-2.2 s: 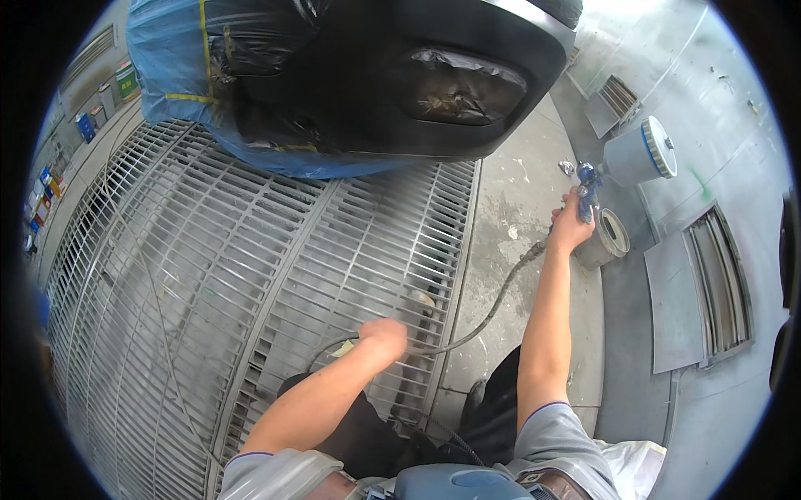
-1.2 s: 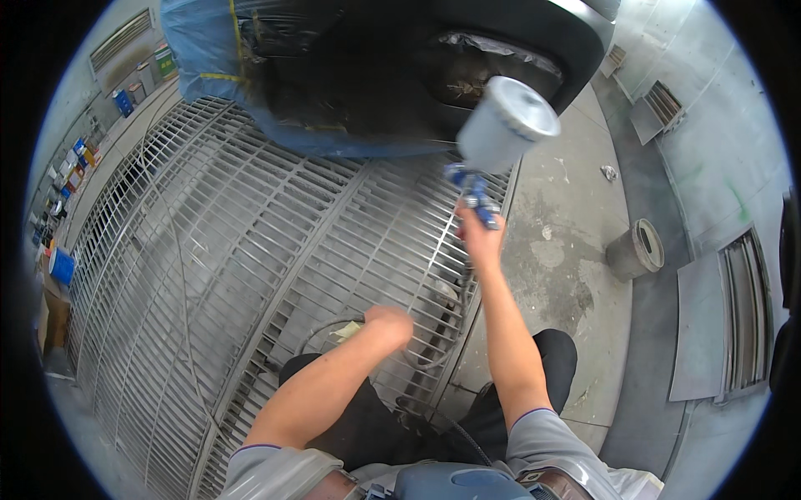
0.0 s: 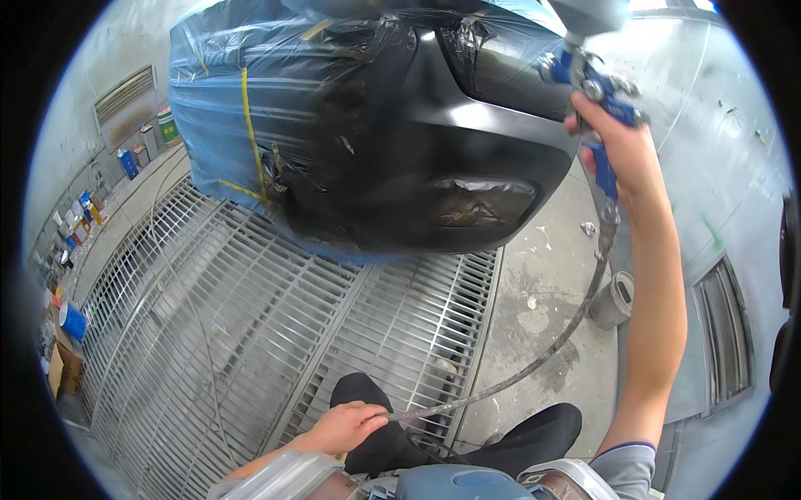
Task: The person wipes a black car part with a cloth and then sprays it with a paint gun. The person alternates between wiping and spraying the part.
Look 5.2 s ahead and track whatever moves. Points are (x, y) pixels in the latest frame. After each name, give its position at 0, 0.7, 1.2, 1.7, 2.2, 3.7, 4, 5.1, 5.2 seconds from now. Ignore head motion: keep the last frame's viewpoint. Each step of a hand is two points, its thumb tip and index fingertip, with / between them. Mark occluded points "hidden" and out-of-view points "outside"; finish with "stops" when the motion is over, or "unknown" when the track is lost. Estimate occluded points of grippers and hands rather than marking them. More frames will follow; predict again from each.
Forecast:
blue paint spray gun with plastic cup: (582, 72) outside (501, 12) (647, 128) (659, 161) (642, 228) (567, 231) (602, 274) (607, 272)
grey air hose: (519, 376) (526, 401) (522, 394) (589, 386) (592, 375) (537, 381) (492, 390) (479, 377) (481, 382)
pale yellow wiping cloth: hidden hidden hidden hidden hidden hidden (375, 458) (359, 454) (356, 457)
left hand: (386, 423)/(386, 413) (377, 444)/(383, 431) (387, 459)/(392, 444) (472, 444)/(479, 422) (491, 425)/(489, 409) (442, 421)/(435, 410) (416, 419)/(409, 410) (392, 413)/(384, 409) (391, 417)/(383, 411)
right hand: (575, 96)/(575, 107) (568, 6)/(579, 27) (483, 13)/(480, 27) (642, 138)/(638, 143) (651, 171)/(650, 179) (631, 237)/(627, 240) (552, 255)/(552, 254) (585, 282)/(582, 281) (591, 284)/(588, 280)

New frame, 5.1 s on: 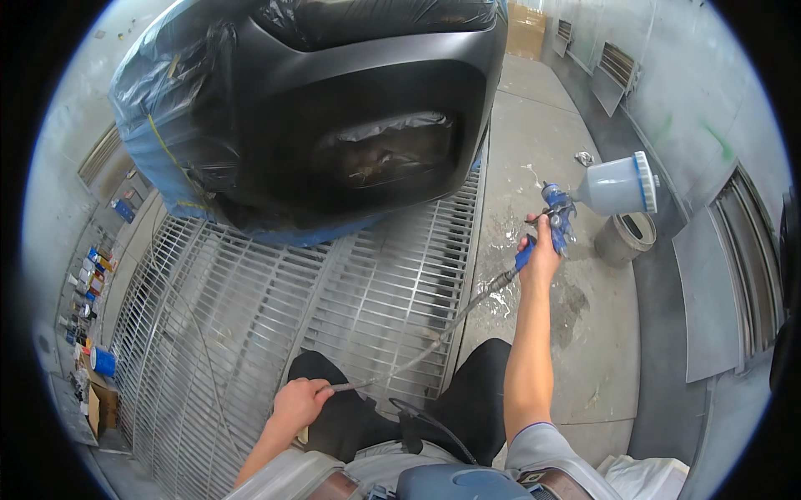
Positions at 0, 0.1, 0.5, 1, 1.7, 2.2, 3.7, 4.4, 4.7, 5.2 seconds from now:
blue paint spray gun with plastic cup: (566, 203) (567, 198) (588, 164) (599, 66) (499, 67) (465, 60) (528, 107) (541, 122) (537, 122) (521, 115)
grey air hose: (432, 347) (436, 353) (448, 421) (466, 420) (416, 99) (404, 88) (399, 142) (433, 142) (448, 135) (461, 141)
pale yellow wiping cloth: (302, 434) (299, 436) hidden hidden outside outside (495, 162) (537, 164) (545, 174) (547, 171)
left hand: (332, 392)/(327, 388) (331, 396)/(327, 390) (338, 454)/(336, 446) (327, 462)/(322, 445) (420, 460)/(430, 468) (440, 459)/(450, 466) (488, 155)/(471, 155) (548, 172)/(534, 155) (540, 191)/(541, 161) (554, 184)/(545, 161)
right hand: (544, 216)/(541, 216) (544, 217)/(542, 213) (571, 192)/(565, 196) (590, 79)/(582, 88) (479, 73)/(480, 85) (450, 68)/(450, 76) (510, 121)/(511, 122) (522, 127)/(522, 133) (520, 126)/(519, 132) (504, 122)/(499, 125)

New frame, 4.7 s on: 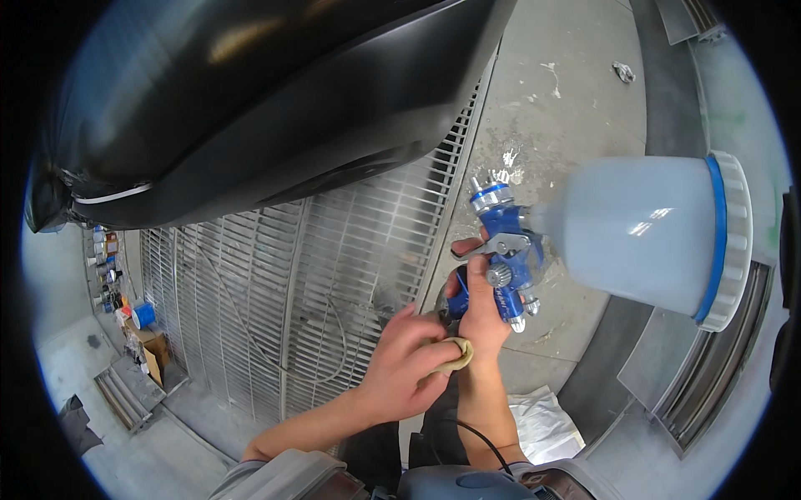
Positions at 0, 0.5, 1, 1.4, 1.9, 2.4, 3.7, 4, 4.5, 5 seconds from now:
blue paint spray gun with plastic cup: (513, 225) (489, 217) (467, 197) (495, 220) (488, 227) (491, 226) (496, 227) (497, 218) (450, 213) (497, 245)
grey air hose: (340, 365) (368, 320) (312, 309) (348, 313) (361, 317) (378, 321) (407, 330) (355, 320) (312, 320) (364, 340)
pale yellow wiping cloth: (458, 354) (462, 352) (413, 315) (282, 156) (306, 95) (329, 219) (366, 244) (354, 217) (331, 165) (310, 111)
left hand: (442, 369)/(456, 349) (458, 370)/(461, 349) (397, 337)/(400, 310) (267, 206)/(272, 153) (281, 132)/(297, 95) (307, 257)/(319, 217) (335, 291)/(353, 262) (376, 400)/(380, 393) (350, 394)/(369, 386) (291, 173)/(307, 128)
right hand: (472, 254)/(480, 231) (446, 253)/(450, 223) (429, 241)/(437, 207) (454, 259)/(463, 241) (452, 263)/(457, 238) (456, 265)/(465, 236) (462, 264)/(472, 238) (458, 259)/(472, 238) (405, 260)/(422, 223) (462, 276)/(475, 255)

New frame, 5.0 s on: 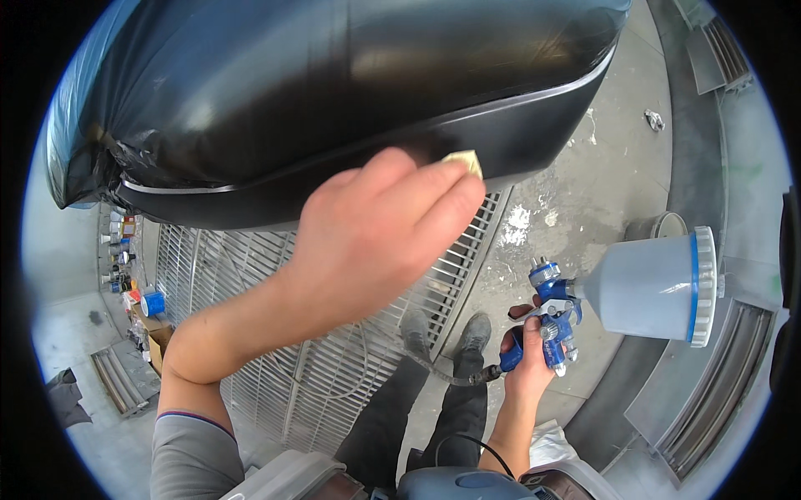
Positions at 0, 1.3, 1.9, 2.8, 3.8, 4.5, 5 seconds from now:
blue paint spray gun with plastic cup: (561, 292) (561, 285) (575, 292) (587, 269) (603, 287) (623, 337) (535, 394)
grey air hose: (432, 369) (424, 358) (462, 382) (508, 314) (487, 276) (491, 325) (507, 354)
pale yellow wiping cloth: (464, 164) hidden hidden (448, 340) (398, 293) (390, 352) (400, 368)
left hand: (431, 218)/(464, 181) (399, 415)/(408, 412) (427, 381)/(437, 367) (458, 335)/(458, 329) (434, 298)/(434, 288) (401, 346)/(404, 337) (413, 364)/(420, 358)
right hand: (530, 318)/(539, 299) (527, 314)/(534, 289) (537, 331)/(536, 302) (571, 287)/(572, 268) (579, 299)/(586, 277) (589, 353)/(599, 328) (514, 407)/(532, 361)

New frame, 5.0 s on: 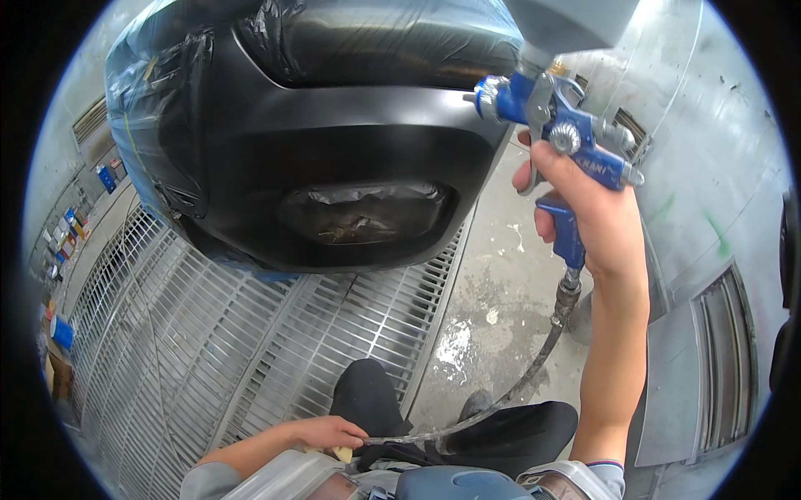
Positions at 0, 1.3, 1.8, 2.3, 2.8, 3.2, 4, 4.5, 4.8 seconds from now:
blue paint spray gun with plastic cup: (541, 102) (546, 53) (624, 209) (537, 293) (552, 280) (556, 282) (539, 271) (496, 284) (502, 272)
grey air hose: (482, 415) (516, 415) (478, 387) (363, 429) (363, 423) (373, 423) (351, 415) (348, 418) (352, 412)
pale yellow wiping cloth: (343, 452) (368, 455) (346, 428) (249, 430) (250, 441) (260, 447) stops
left hand: (362, 443)/(368, 442) (382, 437)/(397, 426) (357, 414)/(354, 408) (263, 424)/(259, 417) (267, 437)/(260, 430) (276, 436)/(273, 429) (268, 440)/(266, 438) stops
right hand: (542, 144)/(532, 145) (550, 75)/(540, 85) (609, 221)/(606, 213) (522, 314)/(515, 307) (536, 300)/(529, 290) (540, 296)/(533, 293) (521, 287)/(513, 279) (468, 312)/(465, 299) (479, 295)/(475, 286)

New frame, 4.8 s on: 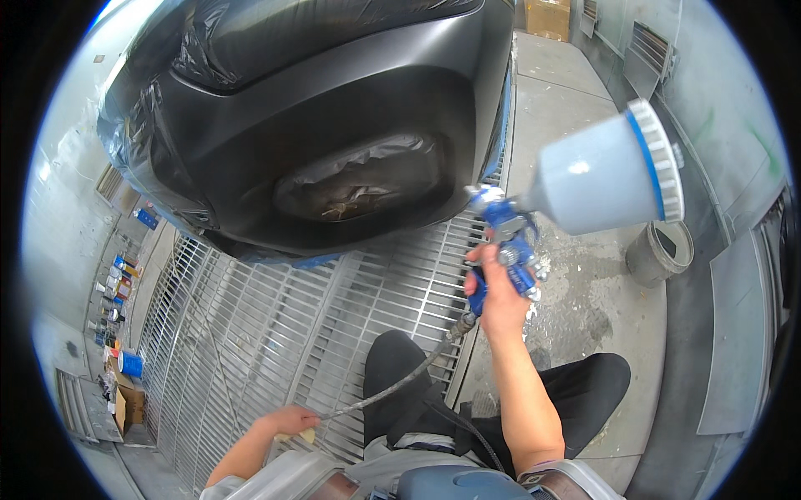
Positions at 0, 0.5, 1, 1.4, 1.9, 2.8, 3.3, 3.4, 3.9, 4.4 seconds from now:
blue paint spray gun with plastic cup: (511, 217) (459, 254) (550, 252) (578, 198) (588, 177) (559, 150) (592, 162) (582, 162) (574, 171) (608, 155)
grey air hose: (398, 386) (389, 389) (394, 382) (438, 358) (479, 342) (545, 308) (575, 302) (568, 303) (561, 302) (568, 293)
pale yellow wiping cloth: (305, 434) (303, 435) (287, 415) (346, 389) (398, 382) (509, 370) (560, 358) (558, 360) (554, 346) (557, 339)
left hand: (319, 423)/(318, 421) (317, 423)/(314, 423) (299, 401)/(296, 400) (355, 378)/(350, 362) (404, 372)/(391, 354) (551, 374)/(541, 350) (576, 343)/(577, 348) (575, 347)/(573, 352) (558, 330)/(563, 327) (566, 321)/(561, 324)
right hand: (485, 248)/(483, 238) (435, 288)/(434, 267) (530, 263)/(526, 266) (556, 222)/(554, 206) (579, 199)/(573, 187) (558, 179)/(553, 180) (587, 194)/(581, 179) (578, 194)/(572, 179) (574, 198)/(563, 188) (607, 175)/(598, 170)

